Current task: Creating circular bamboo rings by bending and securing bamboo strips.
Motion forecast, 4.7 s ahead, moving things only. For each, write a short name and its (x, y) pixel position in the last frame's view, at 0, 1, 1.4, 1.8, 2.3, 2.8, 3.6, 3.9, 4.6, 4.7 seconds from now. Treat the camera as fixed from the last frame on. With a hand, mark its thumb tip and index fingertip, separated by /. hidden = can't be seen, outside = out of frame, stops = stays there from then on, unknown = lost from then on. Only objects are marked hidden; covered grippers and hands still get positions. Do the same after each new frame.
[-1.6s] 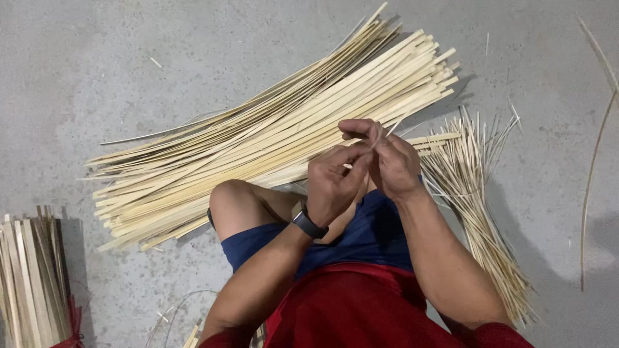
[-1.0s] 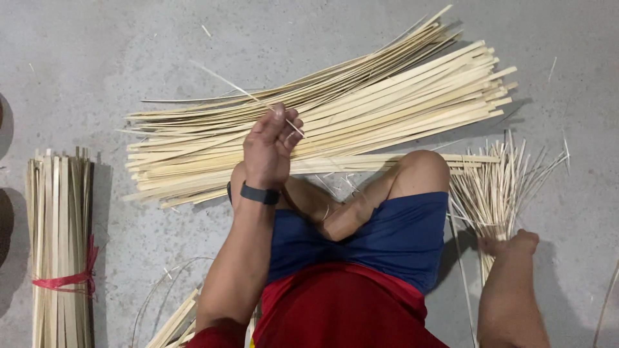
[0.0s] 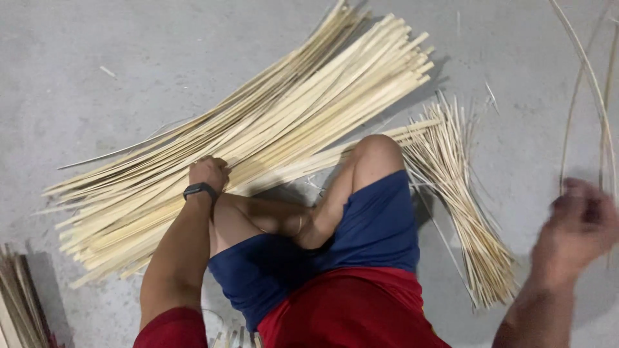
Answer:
flat bamboo strip (ring stock): hidden (296, 203) (339, 207) (315, 262) (304, 239) (306, 240) (310, 227) (313, 207) (261, 151) (263, 148)
thin bamboo binding strip: (397, 166) (508, 112) (467, 141) (418, 175) (338, 231) (348, 215) (364, 187) (367, 176) (270, 191) (270, 191)
left hand: (227, 170)/(221, 168) (215, 238)/(223, 230) (119, 278)/(124, 274) (176, 194)/(188, 178) (306, 204)/(300, 221) (309, 211)/(307, 221) (298, 207)/(311, 219) (277, 197)/(289, 203) (251, 194)/(265, 190) (251, 194)/(264, 190)
right hand: (568, 202)/(559, 199) (493, 101)/(499, 88) (543, 107)/(531, 102) (366, 134)/(364, 110) (352, 202)/(309, 212) (335, 216)/(319, 204) (341, 171)/(352, 174) (363, 149)/(365, 137) (275, 191)/(278, 187) (275, 190)/(278, 187)

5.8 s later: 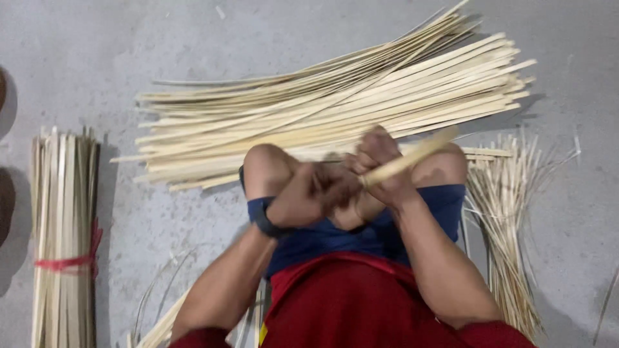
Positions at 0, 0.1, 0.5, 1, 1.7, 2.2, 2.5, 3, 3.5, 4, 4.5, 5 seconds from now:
flat bamboo strip (ring stock): (399, 164) (407, 182) (332, 143) (424, 181) (332, 101) (330, 104) (344, 97) (362, 107) (367, 109) (346, 83) (401, 125) (394, 124)
thin bamboo binding strip: (362, 178) (362, 188) (368, 163) (376, 130) (334, 98) (302, 74) (323, 139) hidden hidden hidden (370, 142) (323, 126)
left hand: (349, 188)/(356, 192) (361, 203)/(368, 209) (338, 181)/(339, 185) (373, 202)/(377, 206) (329, 149)/(333, 137) (344, 167)/(344, 161) (317, 143)/(323, 143) (342, 166)/(350, 156) (338, 141)/(347, 122) (336, 134)/(341, 121) (357, 163)/(363, 155) (321, 132)/(319, 110)
right hand: (369, 150)/(370, 160) (345, 138)/(344, 149) (340, 174)/(339, 167) (370, 133)/(368, 141) (360, 150)/(359, 132) (335, 135)/(339, 137) (368, 190)/(364, 189) (382, 122)/(349, 127) (370, 184)/(377, 197) (380, 144)/(389, 106) (363, 150)/(362, 144) (322, 130)/(300, 119)

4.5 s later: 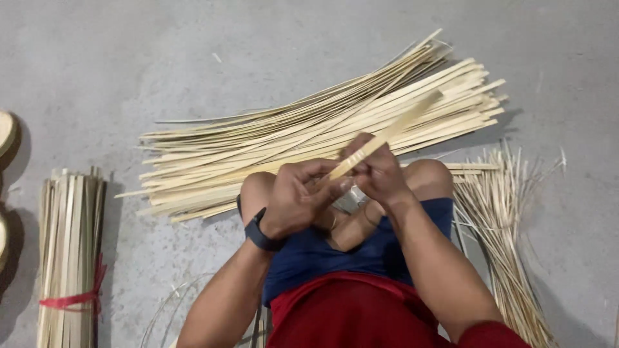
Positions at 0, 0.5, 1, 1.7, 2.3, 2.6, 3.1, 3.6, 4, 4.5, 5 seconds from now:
flat bamboo strip (ring stock): (379, 140) (373, 139) (347, 246) (301, 233) (328, 164) (334, 193) (331, 169) (230, 88) (368, 196) (373, 223) (355, 172)
thin bamboo binding strip: (355, 158) (309, 145) hidden hidden hidden (345, 210) (340, 242) hidden hidden hidden hidden
left hand: (342, 177)/(347, 169) (307, 150)/(303, 130) (308, 180)/(313, 177) (327, 160)/(327, 162) (281, 141)/(281, 139) (324, 170)/(327, 158) (322, 168)/(323, 158) (292, 170)/(301, 166) (310, 148)/(319, 145) (314, 122)/(320, 174) (279, 131)/(286, 156)
right hand: (348, 166)/(347, 160) (309, 149)/(289, 140) (309, 178)/(307, 172) (336, 158)/(340, 157) (459, 148)/(434, 151) (335, 170)/(334, 189) (340, 238)/(348, 251) (533, 208)/(529, 214) (357, 156)/(368, 114) (319, 175)/(348, 164) (421, 104)/(411, 133)

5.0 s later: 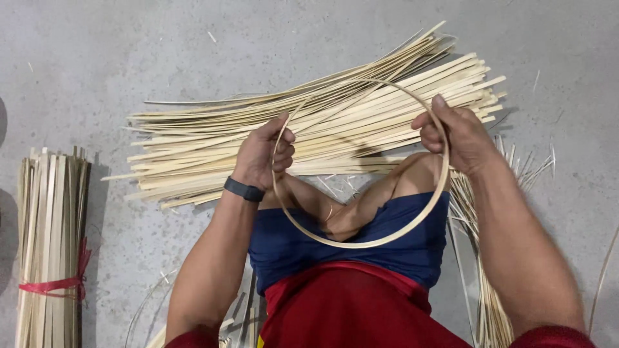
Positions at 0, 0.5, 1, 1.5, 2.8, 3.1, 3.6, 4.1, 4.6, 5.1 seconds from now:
flat bamboo strip (ring stock): (360, 162) (335, 175) hidden hidden hidden hidden hidden hidden hidden hidden
flat yellowish bamboo strip (ring stock): hidden hidden hidden hidden (327, 207) (387, 226) (345, 237) (346, 232) (340, 209) (342, 212)
thin bamboo binding strip: hidden hidden hidden (433, 232) hidden hidden (429, 162) (390, 199) (364, 210) (374, 216)
left hand: (283, 113)/(289, 140) (258, 123)/(272, 145) (303, 167)/(301, 151) (296, 166)/(296, 158) (259, 221)/(266, 215) (167, 243)/(171, 241) (239, 139)/(252, 145) (289, 141)/(294, 150) (348, 176)/(335, 187) (351, 188)/(345, 196)
right hand: (434, 97)/(420, 126) (397, 121)/(394, 127) (408, 131)/(400, 135) (426, 191)/(415, 197) (555, 165)/(553, 159) (614, 184)/(616, 173) (413, 154)/(410, 132) (381, 188)/(365, 172) (383, 190)/(344, 188) (378, 199)/(366, 185)

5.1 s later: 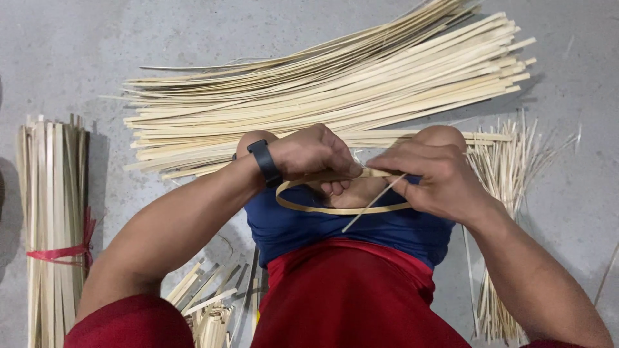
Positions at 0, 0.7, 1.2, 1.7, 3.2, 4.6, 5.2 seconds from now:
flat yellowish bamboo strip (ring stock): (346, 192) (347, 193) (357, 173) (337, 104) (380, 150) (334, 90) (398, 105)
thin bamboo binding strip: (379, 196) (376, 192) (361, 171) (347, 151) (328, 156) hidden (350, 145)
left hand: (356, 167)/(350, 176) (358, 165)/(359, 180) (334, 160)/(340, 165) (307, 140)/(315, 143) (336, 174)/(344, 182) (329, 156)/(337, 143) (343, 160)/(355, 154)
right hand: (384, 178)/(371, 164) (385, 178)/(362, 170) (379, 168)/(376, 158) (356, 155)/(357, 155) (324, 110)/(324, 118) (336, 145)/(336, 138) (341, 124)/(334, 132)

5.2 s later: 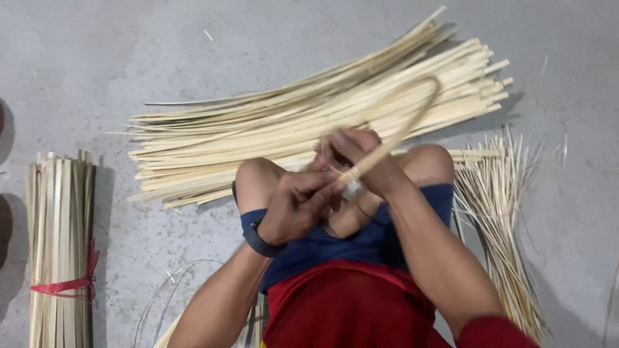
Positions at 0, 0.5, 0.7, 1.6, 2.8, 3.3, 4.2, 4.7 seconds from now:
flat yellowish bamboo strip (ring stock): (387, 135) (384, 129) (386, 119) (354, 254) (276, 226) (332, 226) (339, 182) (357, 156)
thin bamboo binding strip: (343, 174) (338, 157) (341, 151) (330, 145) (347, 160) (340, 168) (328, 181) hidden
left hand: (338, 189)/(349, 182) (339, 173)/(333, 144) (342, 159)/(336, 143) (322, 158)/(326, 164) (342, 155)/(335, 176) (319, 144)/(309, 157) (323, 188)/(328, 169) (332, 158)/(328, 153)
right hand: (334, 155)/(328, 163) (365, 166)/(357, 172) (342, 136)/(327, 132) (332, 142)/(335, 140) (347, 167)/(352, 165) (381, 160)/(377, 158) (330, 198)/(341, 213) (328, 152)/(336, 151)

